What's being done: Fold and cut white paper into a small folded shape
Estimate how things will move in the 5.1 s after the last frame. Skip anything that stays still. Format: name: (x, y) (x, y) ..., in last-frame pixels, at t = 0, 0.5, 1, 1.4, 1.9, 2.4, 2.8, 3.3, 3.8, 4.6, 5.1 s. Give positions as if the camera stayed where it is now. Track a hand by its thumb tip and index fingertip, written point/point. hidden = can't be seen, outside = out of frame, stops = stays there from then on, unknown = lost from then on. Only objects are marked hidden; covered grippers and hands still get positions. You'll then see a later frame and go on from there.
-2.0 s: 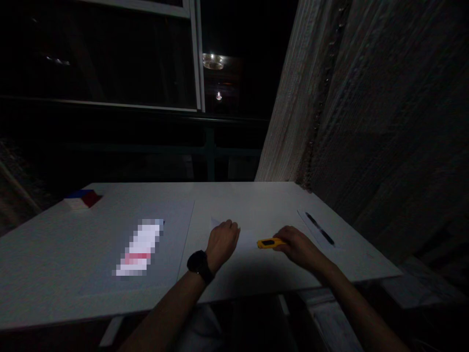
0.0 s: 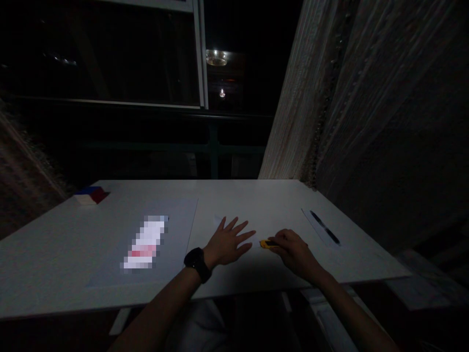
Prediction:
yellow utility knife: (275, 244) (275, 245) (276, 248) (276, 251) (275, 253) (273, 253) (271, 255) (271, 255) (267, 254) (263, 253) (262, 253)
right hand: (273, 248)/(269, 242) (274, 248)/(269, 243) (277, 251)/(272, 246) (279, 255)/(274, 249) (274, 257)/(271, 252) (272, 257)/(268, 250) (272, 258)/(267, 252) (274, 259)/(268, 252) (267, 256)/(261, 249) (260, 255)/(260, 251) (265, 254)/(261, 249)

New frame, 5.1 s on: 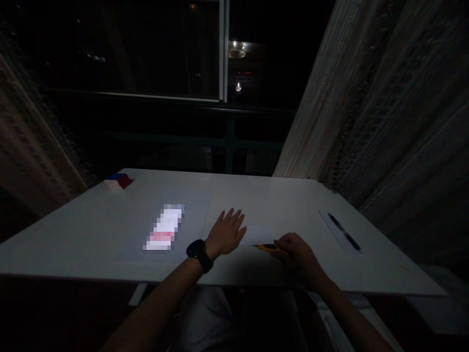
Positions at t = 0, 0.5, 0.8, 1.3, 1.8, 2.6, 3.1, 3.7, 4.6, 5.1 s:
yellow utility knife: (274, 249) (272, 250) (273, 252) (271, 251) (270, 250) (265, 248) (262, 248) (261, 250) (261, 250) (258, 252)
right hand: (277, 251)/(273, 245) (273, 251)/(274, 252) (278, 253)/(273, 247) (275, 254)/(271, 249) (277, 254)/(270, 248) (267, 252)/(262, 246) (265, 250)/(259, 243) (260, 249)/(255, 244) (263, 251)/(256, 246) (256, 248)/(259, 253)

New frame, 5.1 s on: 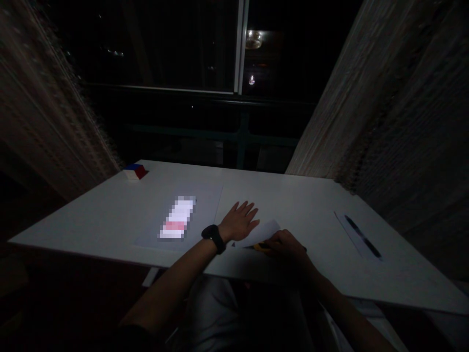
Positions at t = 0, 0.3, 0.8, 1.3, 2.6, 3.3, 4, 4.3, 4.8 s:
yellow utility knife: (267, 248) (266, 248) (264, 250) (287, 245) (289, 220) (360, 212) (385, 233) (376, 232) (370, 232)
white paper folded into a triangle: (252, 235) (252, 235) (250, 234) (248, 234) (247, 228) (243, 229) stops
white paper strip: hidden hidden hidden hidden (274, 231) (313, 219) (348, 231) (354, 234) (354, 239)
right hand: (266, 245)/(268, 250) (264, 244)/(268, 252) (263, 248)/(266, 253) (291, 249)/(283, 242) (275, 231)/(275, 220) (342, 211)/(341, 218) (370, 230)/(378, 242) (369, 231)/(373, 241) (359, 231)/(369, 235)

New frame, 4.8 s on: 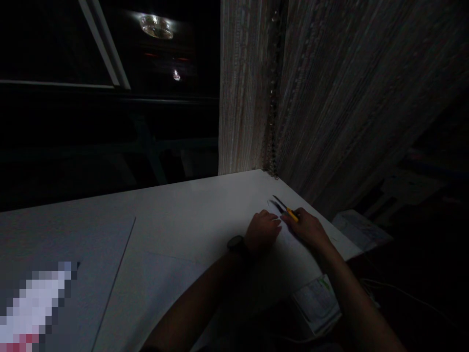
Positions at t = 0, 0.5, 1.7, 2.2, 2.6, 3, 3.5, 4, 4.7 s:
yellow utility knife: (292, 216) (290, 211) (288, 234) stops
white paper folded into a triangle: (167, 279) (167, 279) (181, 280) (177, 273) (185, 268) (190, 260) (188, 248) (188, 275) (195, 256)
left hand: (281, 228)/(281, 226) (282, 230)/(280, 229) (181, 298)/(177, 269) (169, 263)/(161, 268) (173, 263)/(159, 273) (170, 259)/(168, 267) (167, 249)/(168, 255) (182, 262)/(169, 279) (179, 258)/(183, 266)
right hand: (285, 217)/(293, 217) (286, 212)/(290, 213) (195, 279)/(197, 260) (195, 255)/(206, 255) (206, 239)/(214, 241) (210, 229)/(218, 232) (204, 219)/(205, 218) (190, 236)/(194, 236) (205, 215)/(209, 220)

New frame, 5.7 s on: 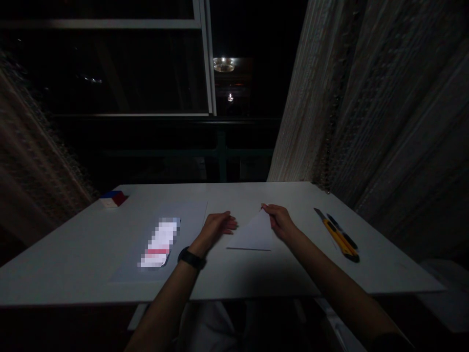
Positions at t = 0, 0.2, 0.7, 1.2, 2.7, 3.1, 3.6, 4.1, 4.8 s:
white paper folded into a triangle: (254, 235) (247, 244) (244, 249) (245, 234) (247, 212) (245, 214) (241, 218) (243, 217) (245, 221)
left hand: (229, 213)/(232, 218) (244, 227)/(241, 236) (245, 236)/(239, 241) (239, 223)/(236, 230) (237, 217)/(239, 212) (237, 221)/(233, 218) (236, 220)/(236, 225) (235, 219)/(236, 227) (232, 222)/(230, 229)
right hand: (265, 205)/(268, 208) (252, 214)/(257, 218) (254, 221)/(258, 223) (260, 208)/(258, 213) (251, 220)/(252, 227) (261, 204)/(250, 219) (249, 220)/(246, 221) (248, 219)/(247, 218) (255, 217)/(255, 214)

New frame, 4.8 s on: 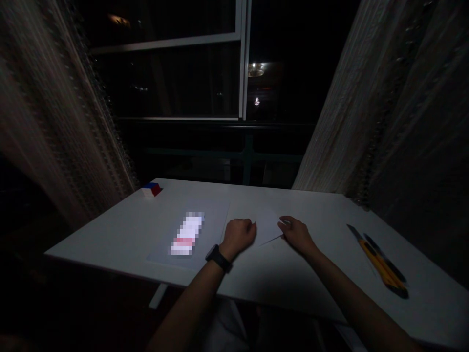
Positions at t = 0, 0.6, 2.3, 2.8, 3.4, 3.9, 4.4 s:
white paper folded into a triangle: (266, 226) (268, 231) (217, 233) (219, 225) (238, 216) (272, 219) (267, 218)
left hand: (256, 224)/(252, 231) (271, 246)/(268, 254) unknown

